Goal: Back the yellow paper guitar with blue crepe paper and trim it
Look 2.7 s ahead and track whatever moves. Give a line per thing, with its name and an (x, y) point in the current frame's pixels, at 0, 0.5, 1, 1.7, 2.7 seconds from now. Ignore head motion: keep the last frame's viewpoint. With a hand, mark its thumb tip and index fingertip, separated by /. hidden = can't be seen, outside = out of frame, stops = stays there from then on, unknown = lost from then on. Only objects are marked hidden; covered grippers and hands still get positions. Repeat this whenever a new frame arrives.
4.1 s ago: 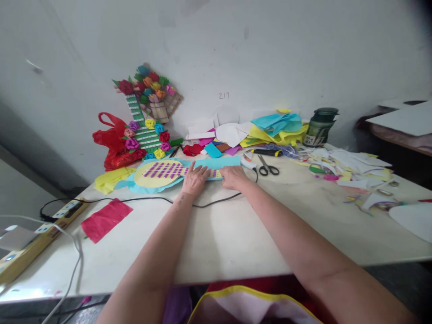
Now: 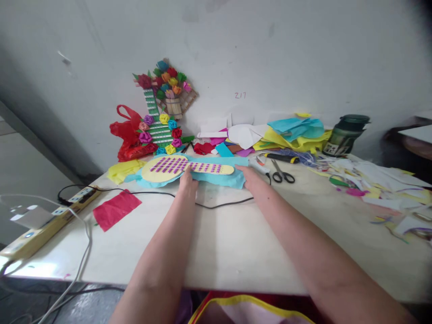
left hand: (190, 165)/(187, 164) (190, 167)/(186, 164) (190, 168)/(185, 165) (189, 167)/(187, 163) (199, 165)/(200, 160)

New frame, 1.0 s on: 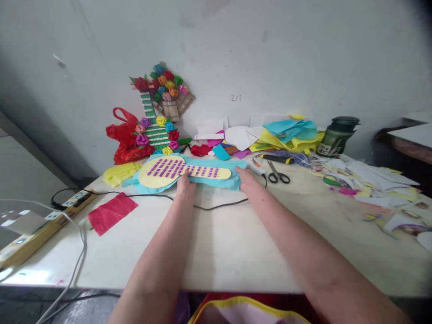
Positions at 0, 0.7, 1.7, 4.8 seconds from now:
left hand: (187, 170)/(182, 167) (186, 169)/(184, 166) (196, 167)/(197, 162) (221, 163)/(216, 160)

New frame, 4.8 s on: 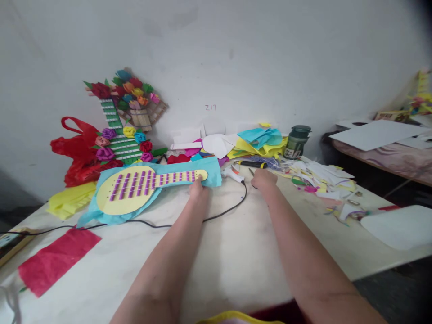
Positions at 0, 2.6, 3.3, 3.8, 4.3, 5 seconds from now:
black-handled scissors: (254, 176) (209, 186) (209, 184) (211, 182) (211, 179) (212, 177)
left hand: (201, 175)/(196, 172) (191, 167)/(192, 166) (193, 167)/(193, 166) (193, 169)/(192, 168) stops
right hand: (253, 181)/(255, 177) (198, 179)/(208, 186) (199, 174)/(206, 183) (199, 176)/(208, 182) (201, 171)/(206, 181) (202, 171)/(209, 178)

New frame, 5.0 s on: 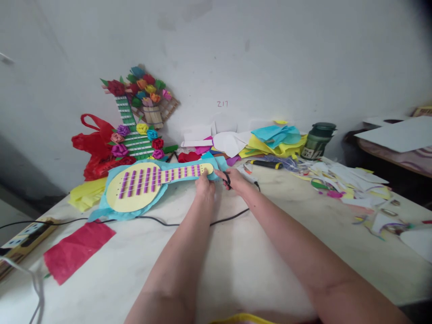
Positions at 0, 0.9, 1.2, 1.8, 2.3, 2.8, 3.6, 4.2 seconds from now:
yellow paper guitar with blue crepe backing: (157, 179) (158, 180) (158, 180) (162, 179) (160, 176) (160, 172) (159, 163) (160, 161)
black-handled scissors: (224, 176) (227, 172) (228, 171) (232, 173) (233, 181) stops
left hand: (206, 170)/(204, 169) (207, 171)/(204, 169) (207, 172)/(203, 169) (210, 174)/(205, 171) (206, 180)/(200, 175) stops
right hand: (214, 170)/(221, 177) (218, 165)/(223, 174) (218, 169)/(227, 173) (225, 169)/(229, 178) (226, 177)/(229, 185) (224, 178)/(227, 186) (223, 180)/(227, 186) (222, 185)/(231, 187)

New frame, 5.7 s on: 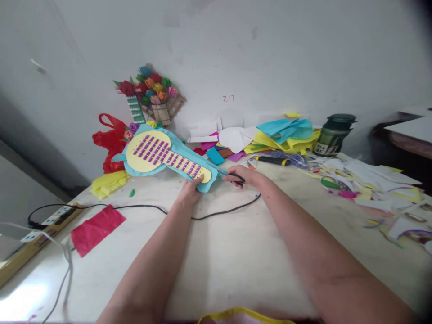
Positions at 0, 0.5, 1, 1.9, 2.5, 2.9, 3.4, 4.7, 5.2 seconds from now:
yellow paper guitar with blue crepe backing: (165, 157) (169, 154) (170, 153) (174, 150) (176, 149) (179, 148) (183, 147) (188, 146) (191, 145)
left hand: (205, 176)/(200, 168) (207, 177)/(203, 169) (207, 177)/(203, 168) (208, 179)/(207, 170) (209, 180)/(207, 169) (211, 180)/(209, 171) (212, 182)/(211, 172) stops

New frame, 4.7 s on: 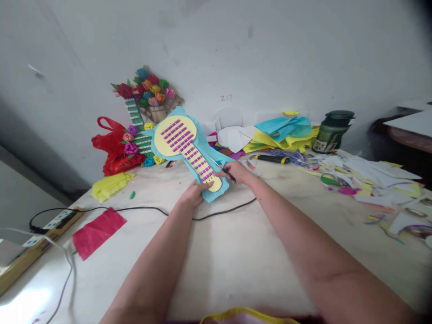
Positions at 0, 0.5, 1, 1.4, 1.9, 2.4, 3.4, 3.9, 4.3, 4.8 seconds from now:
yellow paper guitar with blue crepe backing: (186, 147) (189, 146) (191, 146) (190, 146) (194, 144) stops
black-handled scissors: (223, 169) (223, 169) (222, 167) (222, 167) (223, 165) (222, 165) (221, 163) (219, 160) (216, 159) (212, 158)
left hand: (213, 183)/(213, 172) (214, 185)/(213, 174) (215, 186)/(215, 177) (215, 186)/(215, 176) (216, 188)/(218, 179) stops

